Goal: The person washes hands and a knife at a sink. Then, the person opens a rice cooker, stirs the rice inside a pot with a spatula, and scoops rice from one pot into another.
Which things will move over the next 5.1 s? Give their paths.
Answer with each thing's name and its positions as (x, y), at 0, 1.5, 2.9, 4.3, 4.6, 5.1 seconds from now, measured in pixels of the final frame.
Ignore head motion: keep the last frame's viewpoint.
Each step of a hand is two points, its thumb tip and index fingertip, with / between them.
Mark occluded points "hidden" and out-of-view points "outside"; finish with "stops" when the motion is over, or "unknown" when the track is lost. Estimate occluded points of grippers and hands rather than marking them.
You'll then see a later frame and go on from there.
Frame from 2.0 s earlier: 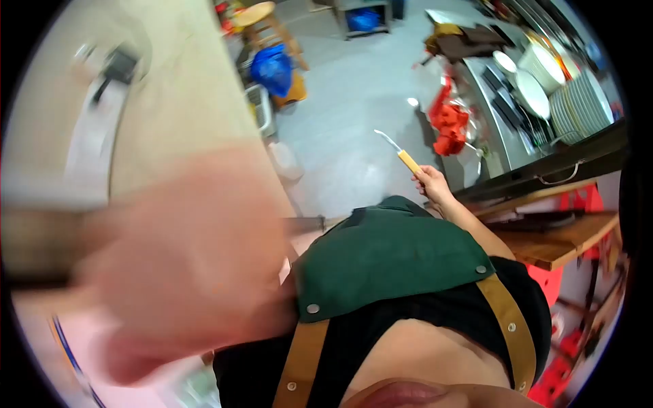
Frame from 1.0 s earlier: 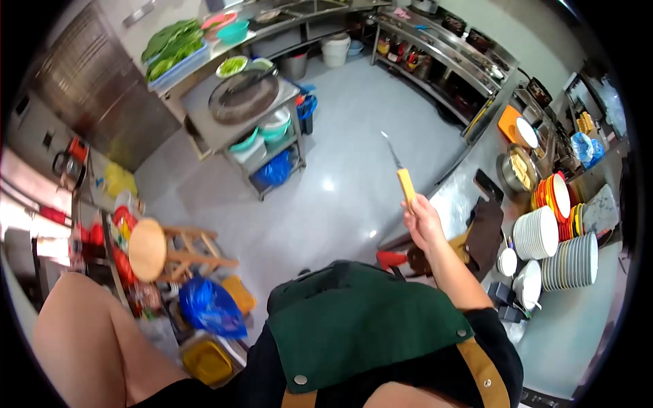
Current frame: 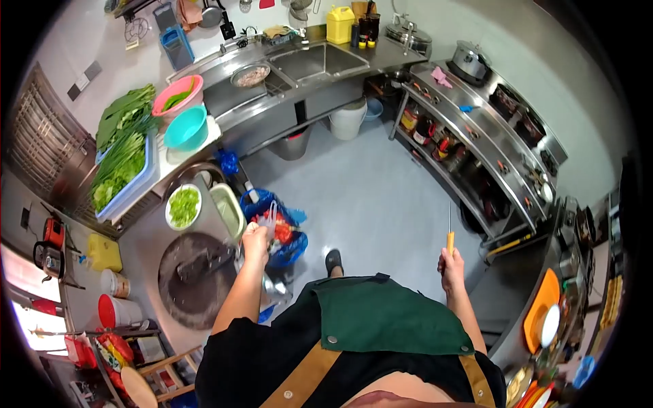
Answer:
small knife with yellow wooden handle: (450, 233) (334, 52) (319, 52) hidden hidden hidden
left hand: (267, 226)/(259, 230) (304, 35)/(304, 37) (310, 59)/(312, 61) (304, 69)/(305, 70) (303, 68)/(307, 69) (316, 68)/(312, 69)
right hand: (444, 249)/(446, 254) (339, 50)/(337, 53) (324, 51)/(323, 53) outside (315, 46)/(314, 48) (308, 35)/(305, 32)

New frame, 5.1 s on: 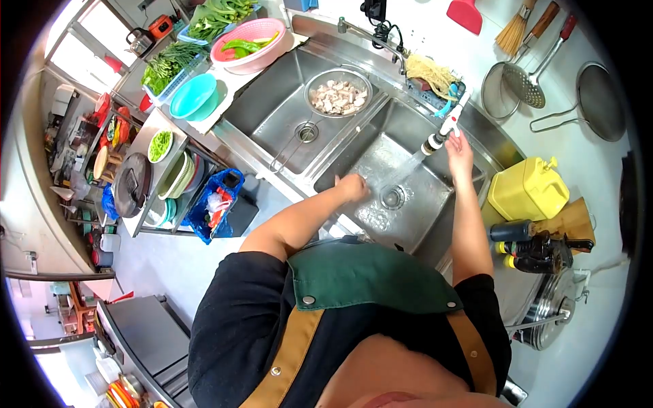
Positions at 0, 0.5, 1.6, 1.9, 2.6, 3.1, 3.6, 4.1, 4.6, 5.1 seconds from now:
small piece of pale meat: hidden hidden hidden hidden (340, 97) (288, 73) (277, 78) (276, 78) (279, 76) (284, 80)
left hand: (365, 193)/(364, 188) (347, 179)/(344, 169) (255, 127)/(256, 124) (261, 124)/(263, 119) (264, 122)/(265, 118) (288, 75)/(290, 72) (276, 75)/(278, 76) (275, 73)/(278, 76) (275, 76)/(277, 75) (282, 79)/(283, 81)
right hand: (447, 141)/(457, 130) (446, 160)/(447, 158) (388, 91)/(405, 83) (350, 103)/(352, 106) (340, 95)/(346, 100) (293, 74)/(296, 74) (281, 74)/(281, 73) (290, 70)/(292, 69) (283, 75)/(283, 70) (289, 80)/(293, 77)

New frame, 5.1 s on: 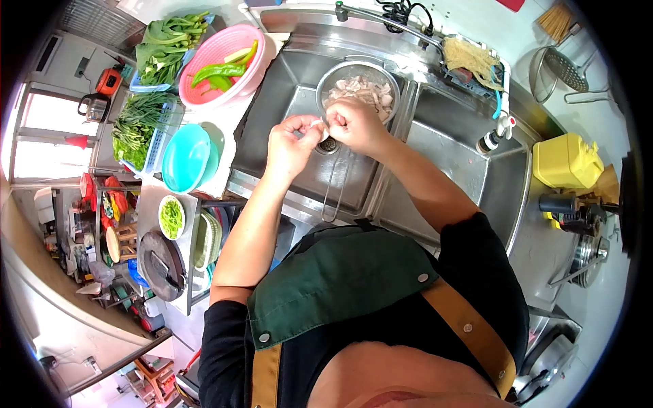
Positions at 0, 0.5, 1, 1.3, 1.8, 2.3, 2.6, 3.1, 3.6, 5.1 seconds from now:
small piece of pale meat: (322, 128) (338, 99) hidden hidden hidden hidden hidden hidden hidden hidden
left hand: (319, 127)/(319, 127) (340, 97)/(344, 105) (259, 202)/(253, 196) (257, 287)/(253, 286) (292, 385)/(294, 385) (267, 373)/(274, 372) (230, 374)/(235, 373) (177, 367)/(178, 366) (164, 363)/(166, 363) (183, 401)/(185, 401)
right hand: (331, 126)/(337, 122) (411, 176)/(413, 181) (456, 154)/(456, 149) (352, 165)/(349, 146) (225, 333)/(227, 330) unknown

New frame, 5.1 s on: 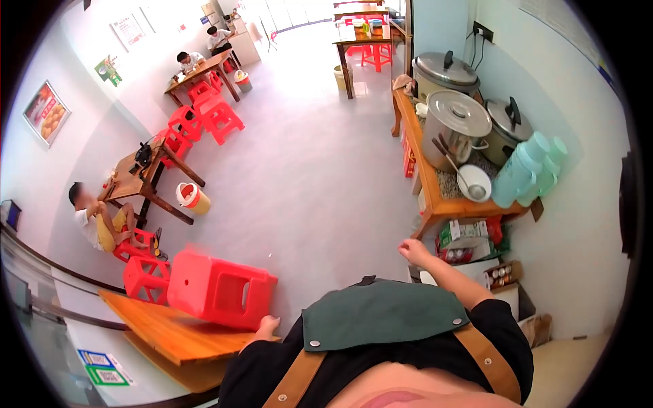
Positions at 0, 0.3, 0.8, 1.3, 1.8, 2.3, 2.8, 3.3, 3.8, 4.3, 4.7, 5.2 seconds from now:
smaller steel rice cooker lid with black handle: (509, 119) (509, 119) (509, 119) (509, 119) (509, 119) (509, 119) (508, 118) (504, 78) (494, 74) (492, 93) stops
pinkish cloth with grey edge: (404, 84) (404, 84) (404, 84) (404, 84) (404, 84) hidden hidden hidden (404, 65) (445, 45) (489, 86) (492, 108)
left hand: (281, 317)/(278, 321) (284, 271)/(285, 277) (333, 66)/(334, 68) (396, 33)/(397, 34) (465, 29)/(469, 30) (497, 41)/(497, 41) (429, 39)/(428, 40) (410, 81)/(415, 80) (403, 63)/(403, 66) (441, 41)/(444, 44) (491, 87)/(491, 91) (492, 112)/(492, 113)
right hand: (400, 250)/(401, 248) (382, 166)/(384, 166) (417, 79)/(420, 83) (435, 54)/(437, 55) (437, 50)/(439, 51) (451, 72)/(451, 72) (512, 114)/(521, 119) (505, 71)/(512, 70) (486, 72)/(489, 67) (487, 88)/(488, 88) (519, 107)/(522, 111) (513, 135)/(508, 140)

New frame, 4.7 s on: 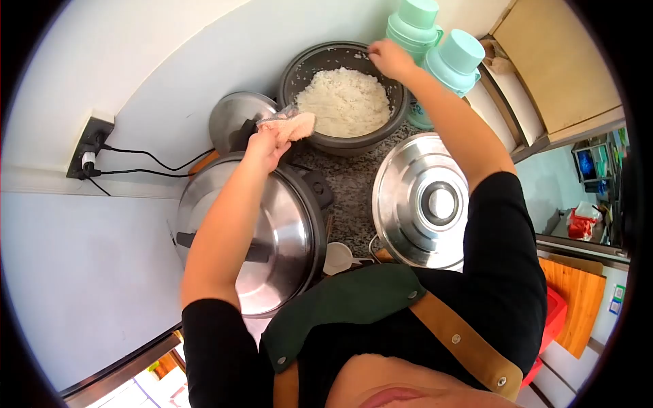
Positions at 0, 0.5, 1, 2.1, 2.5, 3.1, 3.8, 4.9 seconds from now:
pinkish cloth with grey edge: (289, 125) (292, 125) (299, 88) (384, 212) (389, 226) (383, 205) (373, 214) (374, 216)
dark inner pot of cooked rice: (343, 96) (344, 95) (347, 86) (454, 236) (449, 254) (464, 218) (466, 215) (465, 221)
white plastic rice spatula: (352, 260) (352, 260) (352, 260) (352, 260) (351, 260) (516, 258) (443, 192) (452, 156)
left hand: (280, 122)/(283, 122) (297, 123)/(294, 123) (302, 81)/(300, 79) (391, 210)/(392, 199) (394, 213)/(398, 210) (388, 187)/(389, 183) (388, 196)/(384, 187) (387, 201)/(386, 193)
right hand: (372, 55)/(371, 51) (400, 84)/(408, 97) (415, 69)/(417, 79) (514, 254)/(506, 255) (356, 270)/(358, 256) (529, 296)/(535, 277) (481, 214)/(475, 205) (484, 178)/(477, 172)

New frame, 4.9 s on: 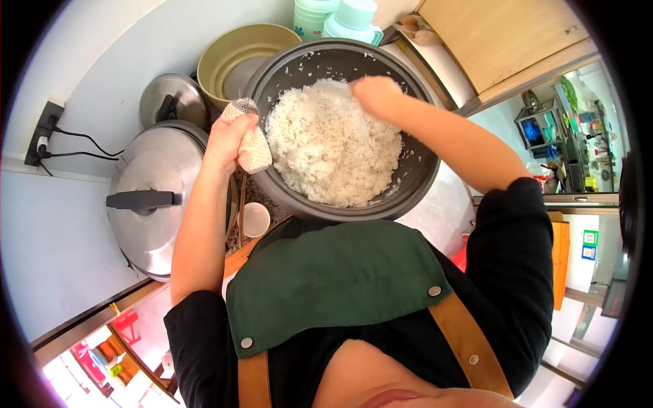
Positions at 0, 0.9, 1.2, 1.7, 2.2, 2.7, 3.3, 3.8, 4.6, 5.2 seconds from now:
white plastic rice spatula: (337, 90) (307, 100) (294, 136) (294, 113) (309, 110) (285, 138) (342, 85) (332, 88) (355, 108) (355, 148)
right hand: (368, 99)/(362, 97) (336, 103)/(332, 101) (326, 132)/(325, 130) (328, 113)/(327, 112) (341, 115)/(341, 115) (317, 139)/(318, 137) (371, 90)/(371, 89) (359, 90)/(361, 91) (387, 117)/(386, 116) (392, 154)/(391, 151)

